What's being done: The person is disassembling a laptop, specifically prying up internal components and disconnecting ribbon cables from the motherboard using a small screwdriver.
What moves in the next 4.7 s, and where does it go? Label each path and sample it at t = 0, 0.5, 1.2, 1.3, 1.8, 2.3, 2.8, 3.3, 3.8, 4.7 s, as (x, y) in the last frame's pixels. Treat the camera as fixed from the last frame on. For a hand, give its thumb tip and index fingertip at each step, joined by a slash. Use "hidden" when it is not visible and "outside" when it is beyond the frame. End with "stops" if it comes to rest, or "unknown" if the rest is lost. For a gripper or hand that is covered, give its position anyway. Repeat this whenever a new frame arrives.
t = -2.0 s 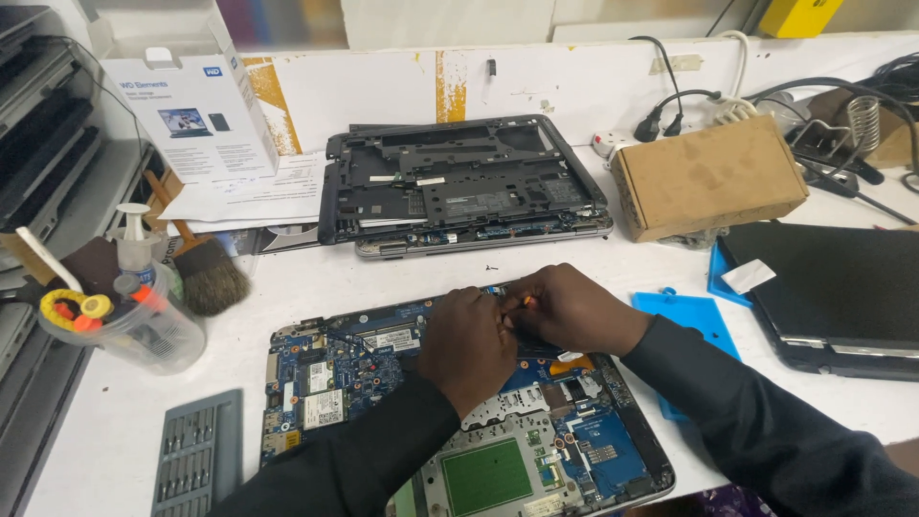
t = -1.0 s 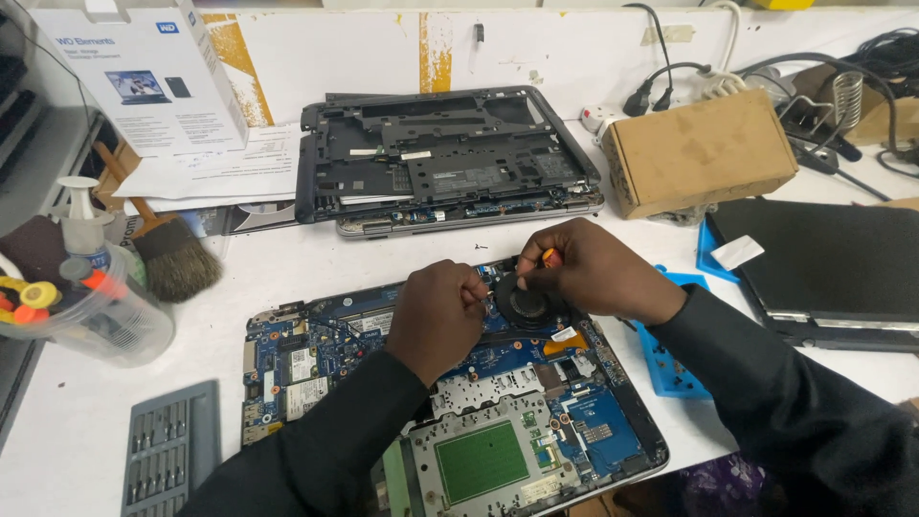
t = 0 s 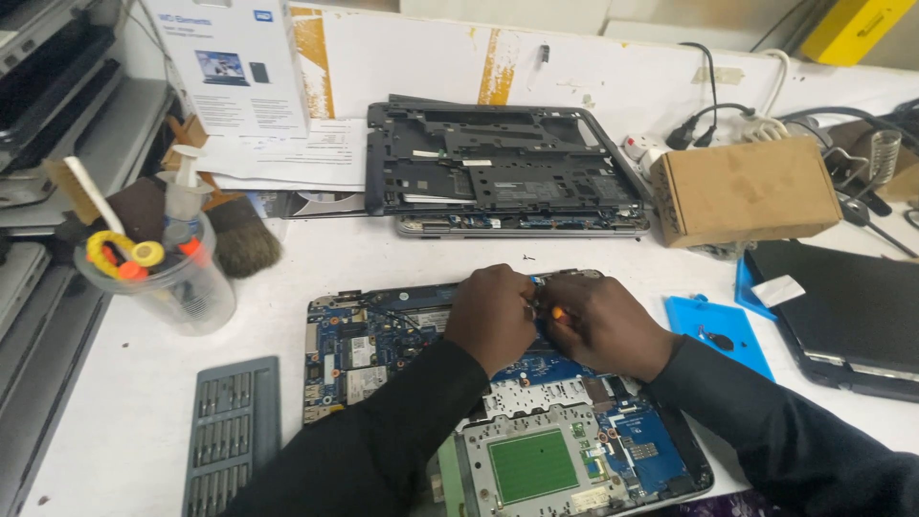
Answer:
orange and red screwdriver: (557, 313) (612, 305) (775, 467) (767, 468) (749, 408) (696, 325) (704, 328) (709, 322) (706, 324) (696, 320)
left hand: (523, 311)/(530, 302) (525, 309)/(533, 298) (527, 311)/(532, 321) (535, 324)/(544, 328) (545, 470)/(556, 405) outside/(569, 429) outside/(568, 428) outside/(567, 425) outside/(569, 423) outside/(568, 425)
right hand: (545, 317)/(539, 312) (589, 318)/(580, 313) (808, 393)/(758, 379) (807, 394)/(753, 386) (717, 371)/(720, 361) (666, 324)/(659, 327) (692, 276)/(678, 281) (692, 304)/(690, 291) (687, 308)/(687, 300) (686, 347)/(670, 312)

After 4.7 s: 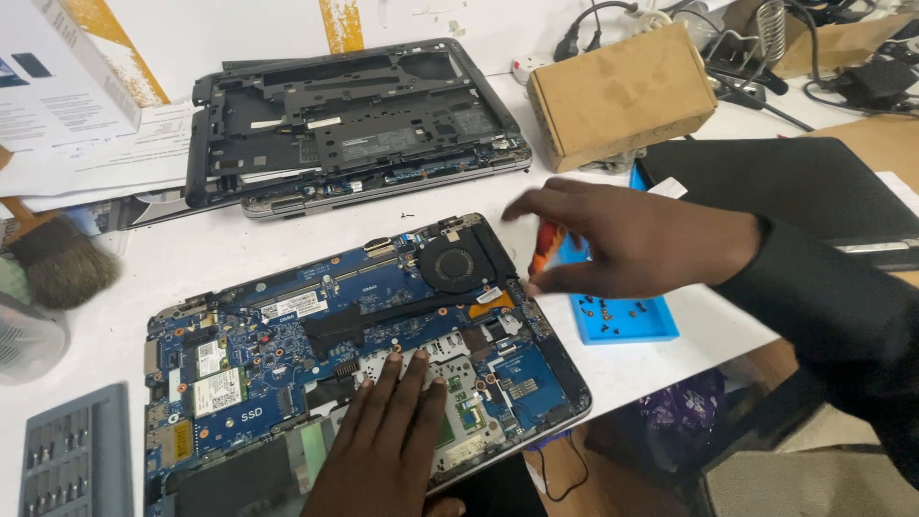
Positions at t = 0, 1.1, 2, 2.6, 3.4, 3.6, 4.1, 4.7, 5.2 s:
orange and red screwdriver: (544, 247) (538, 258) (553, 259) (553, 256) (586, 243) (653, 217) (579, 233) (537, 238) (533, 234)
left hand: (474, 501)/(446, 381) (531, 282)/(527, 289) (513, 302)/(524, 279) (513, 304)/(524, 292) (529, 291)/(533, 291) (598, 296)/(582, 301) (472, 323)/(477, 274) (476, 325)/(473, 280) (476, 330)/(476, 277)
right hand: (534, 278)/(520, 244) (533, 272)/(515, 264) (575, 265)/(530, 257) (561, 264)/(529, 256) (590, 241)/(574, 237) (654, 214)/(652, 217) (574, 233)/(566, 219) (532, 241)/(517, 228) (512, 267)/(496, 245)

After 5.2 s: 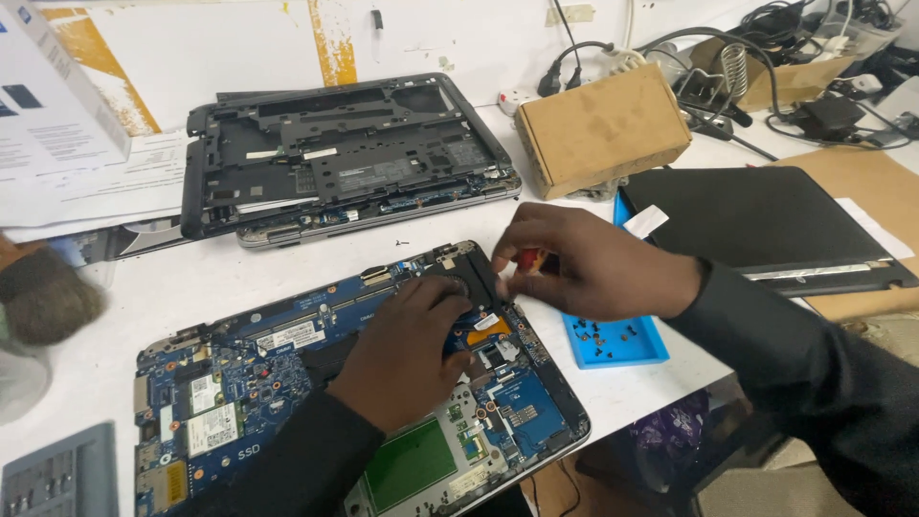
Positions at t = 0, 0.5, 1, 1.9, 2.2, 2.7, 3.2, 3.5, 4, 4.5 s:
orange and red screwdriver: (527, 263) (516, 273) (518, 273) (723, 214) (725, 227) (663, 268) (572, 301) (573, 319) (523, 377) (530, 394)
left hand: (471, 356)/(470, 303) (469, 357)/(470, 303) (470, 358)/(470, 302) (470, 357)/(472, 305) (473, 359)/(471, 305) (469, 354)/(471, 306) (472, 346)/(480, 309) (429, 426)/(436, 357) outside/(396, 500) outside/(392, 512)
right hand: (508, 294)/(492, 273) (543, 276)/(499, 280) (528, 278)/(492, 282) (697, 211)/(704, 205) (732, 214)/(727, 211) (662, 259)/(659, 254) (554, 291)/(543, 260) (557, 311)/(545, 266) (504, 361)/(492, 309) (518, 363)/(502, 324)

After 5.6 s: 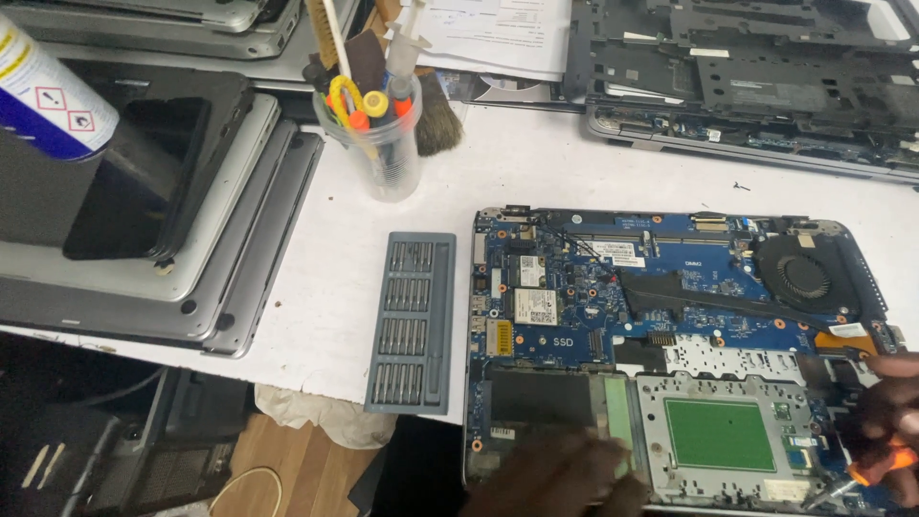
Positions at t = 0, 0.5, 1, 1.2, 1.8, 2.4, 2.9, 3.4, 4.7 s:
orange and red screwdriver: (879, 467) (892, 463) (882, 456) (898, 443) (861, 454) (857, 455) (859, 446) (859, 446) (912, 165)
right hand: (899, 410)/(872, 358) (888, 420)/(861, 374) (876, 440)/(843, 384) (865, 436)/(837, 381) (840, 432)/(823, 387) (839, 425)/(819, 382) (843, 415)/(817, 374) (843, 417)/(820, 376) (895, 179)/outside

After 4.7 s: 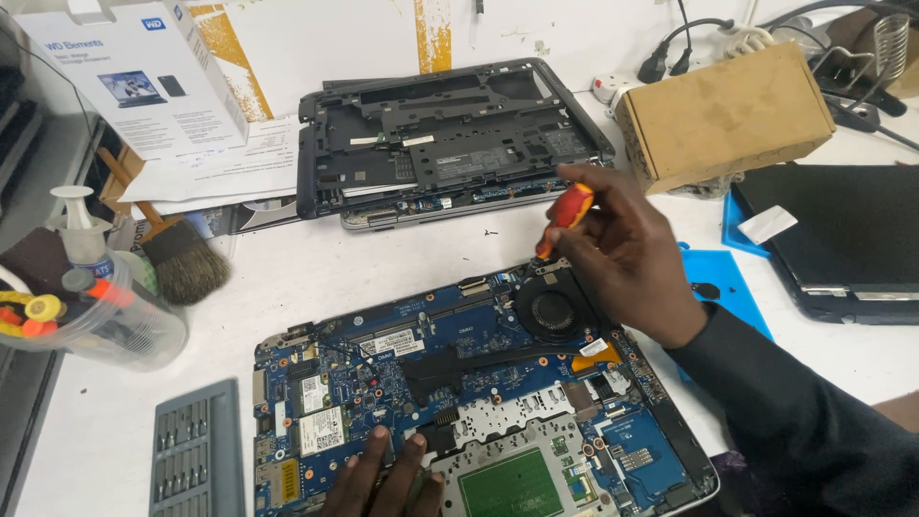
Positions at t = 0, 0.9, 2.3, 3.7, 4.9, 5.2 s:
orange and red screwdriver: (561, 223) hidden (534, 263) (624, 300) (616, 310) (617, 308)
left hand: outside/(440, 474) outside/(442, 472) (470, 359)/(469, 322) (506, 286)/(513, 284) stops
right hand: (558, 235)/(561, 178) (500, 249)/(527, 236) (530, 251)/(507, 248) (628, 287)/(605, 291) (640, 303)/(584, 319) (629, 295)/(581, 302)

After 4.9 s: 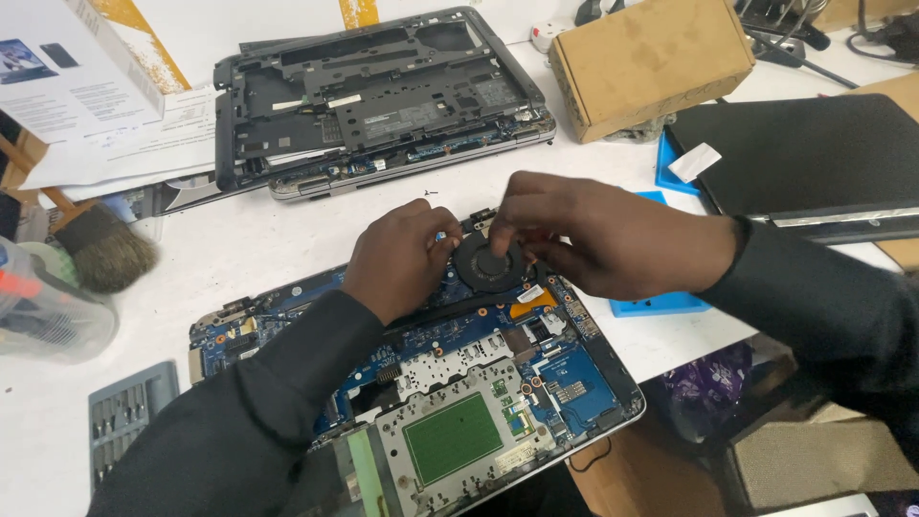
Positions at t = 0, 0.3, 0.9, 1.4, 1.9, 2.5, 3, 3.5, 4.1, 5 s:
orange and red screwdriver: (534, 247) (534, 245) (536, 249) (534, 246) (541, 251) (590, 228) (566, 245) (563, 237) (566, 233) (645, 341)
black laptop cooling fan: (490, 264) (490, 264) (496, 261) (496, 257) (497, 259) (495, 254) (495, 254) (494, 255) (496, 248) (384, 107)
left hand: (449, 237)/(455, 239) (447, 238)/(456, 239) (507, 289)/(470, 240) (517, 289)/(470, 237) (518, 287)/(471, 233) (519, 283)/(469, 226) (520, 285)/(469, 227) (519, 286)/(469, 228) (522, 275)/(466, 223) (401, 122)/(370, 95)
right hand: (557, 238)/(505, 259) (545, 231)/(500, 241) (538, 243)/(513, 231) (536, 251)/(518, 243) (551, 257)/(518, 242) (584, 214)/(569, 217) (561, 233)/(547, 234) (571, 240)/(545, 227) (568, 233)/(552, 224) (639, 346)/(631, 353)

